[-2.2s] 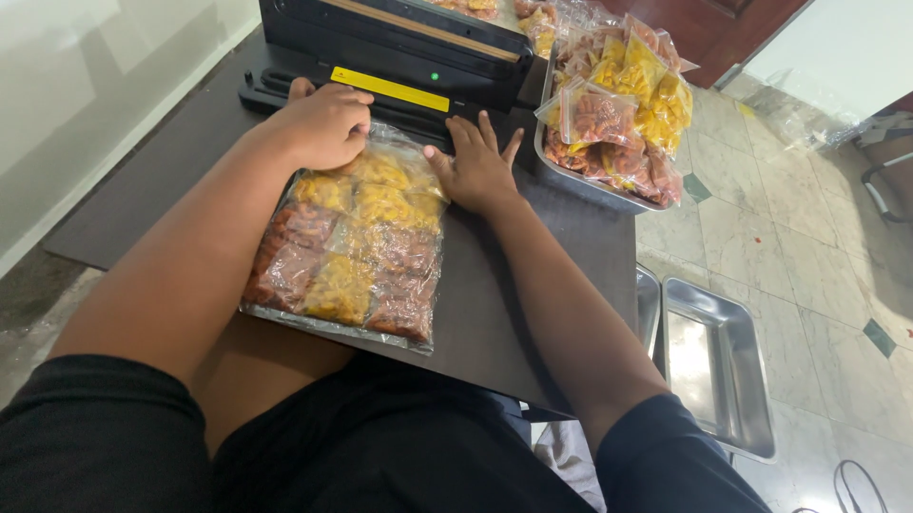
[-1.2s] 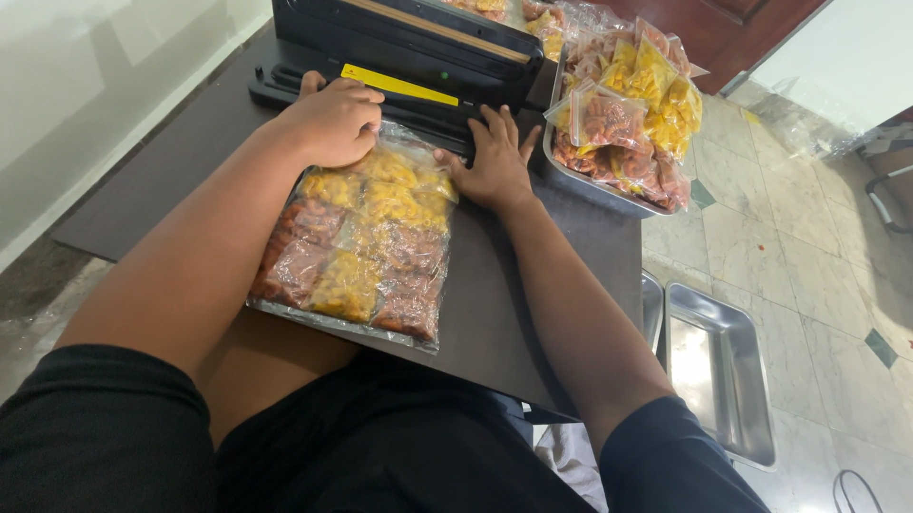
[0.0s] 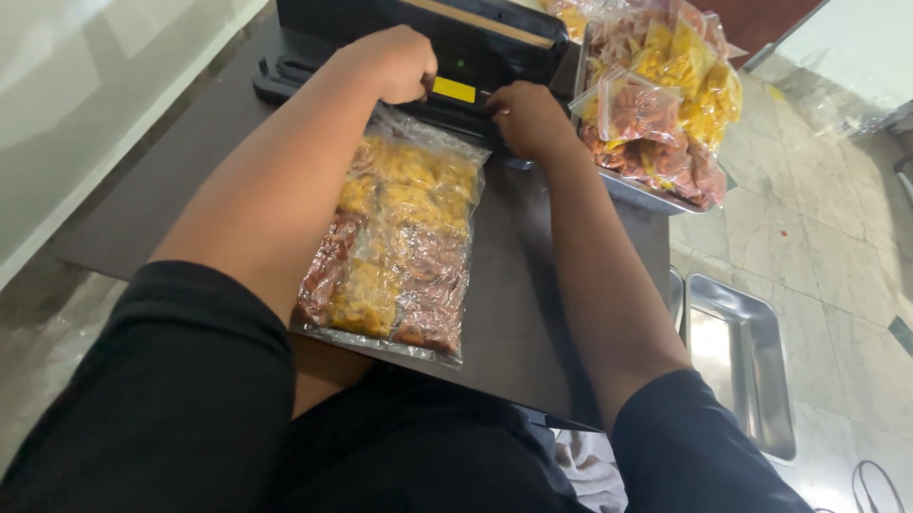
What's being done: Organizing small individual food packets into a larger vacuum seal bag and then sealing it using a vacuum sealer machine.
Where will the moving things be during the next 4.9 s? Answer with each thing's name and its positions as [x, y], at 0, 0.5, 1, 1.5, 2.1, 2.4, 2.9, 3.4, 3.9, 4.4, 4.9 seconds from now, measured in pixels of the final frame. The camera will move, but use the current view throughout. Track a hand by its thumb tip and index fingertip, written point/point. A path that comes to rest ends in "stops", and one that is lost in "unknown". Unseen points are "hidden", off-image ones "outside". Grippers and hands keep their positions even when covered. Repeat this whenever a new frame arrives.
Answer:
large clear vacuum bag of food packets: [394, 235] [394, 235] [394, 235] [394, 235] [382, 215] [382, 211] [374, 228] [375, 231] [377, 233] [385, 230] [373, 235]
black vacuum sealer: [439, 78] [436, 78] [416, 70] [407, 70] [410, 71] [410, 71] [410, 71] [410, 71] [410, 71] [402, 67] [395, 63]
left hand: [423, 96]/[424, 96] [422, 96]/[416, 92] [304, 29]/[294, 44] [299, 53]/[307, 37] [345, 52]/[346, 62] [337, 38]/[337, 41] [353, 83]/[365, 75] [361, 98]/[367, 72] [354, 91]/[347, 62] [371, 86]/[372, 59] outside
right hand: [499, 114]/[485, 108] [512, 114]/[495, 97] [515, 131]/[505, 117] [514, 130]/[500, 120] [490, 108]/[492, 115] [516, 89]/[516, 66] [453, 159]/[454, 122] [448, 154]/[466, 110] [450, 156]/[465, 113] unknown

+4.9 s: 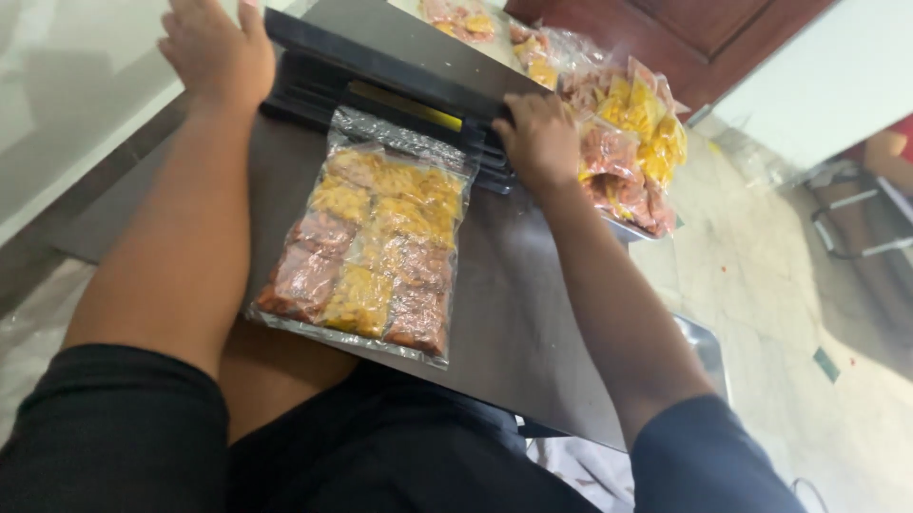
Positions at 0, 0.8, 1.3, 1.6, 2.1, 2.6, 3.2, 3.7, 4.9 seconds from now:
left hand: [245, 1]/outside [258, 56]/[195, 88] [257, 67]/[193, 94] [251, 63]/[185, 76] [349, 71]/[341, 12] [387, 95]/[354, 27] [384, 94]/[370, 47] [384, 94]/[369, 53] [449, 113]/[465, 93]
right hand: [498, 122]/[506, 107] [496, 165]/[499, 147] [505, 181]/[489, 152] [502, 183]/[489, 151] [468, 206]/[490, 148] stops

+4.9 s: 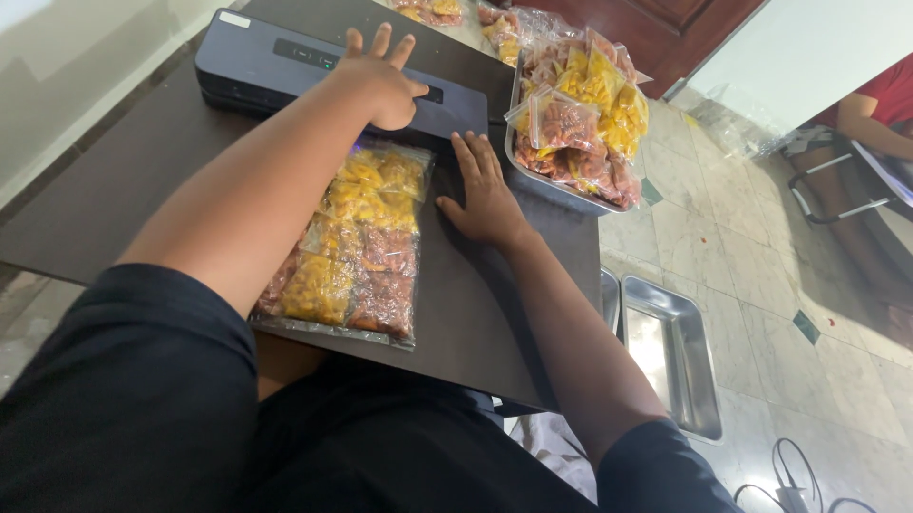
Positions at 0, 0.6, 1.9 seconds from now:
black vacuum sealer: [337, 83] [352, 90] [366, 84]
left hand: [412, 102]/[428, 81] [239, 60]/[183, 57] [225, 18]/[215, 27]
right hand: [441, 200]/[455, 136] [451, 177]/[490, 134] [461, 148]/[494, 116]

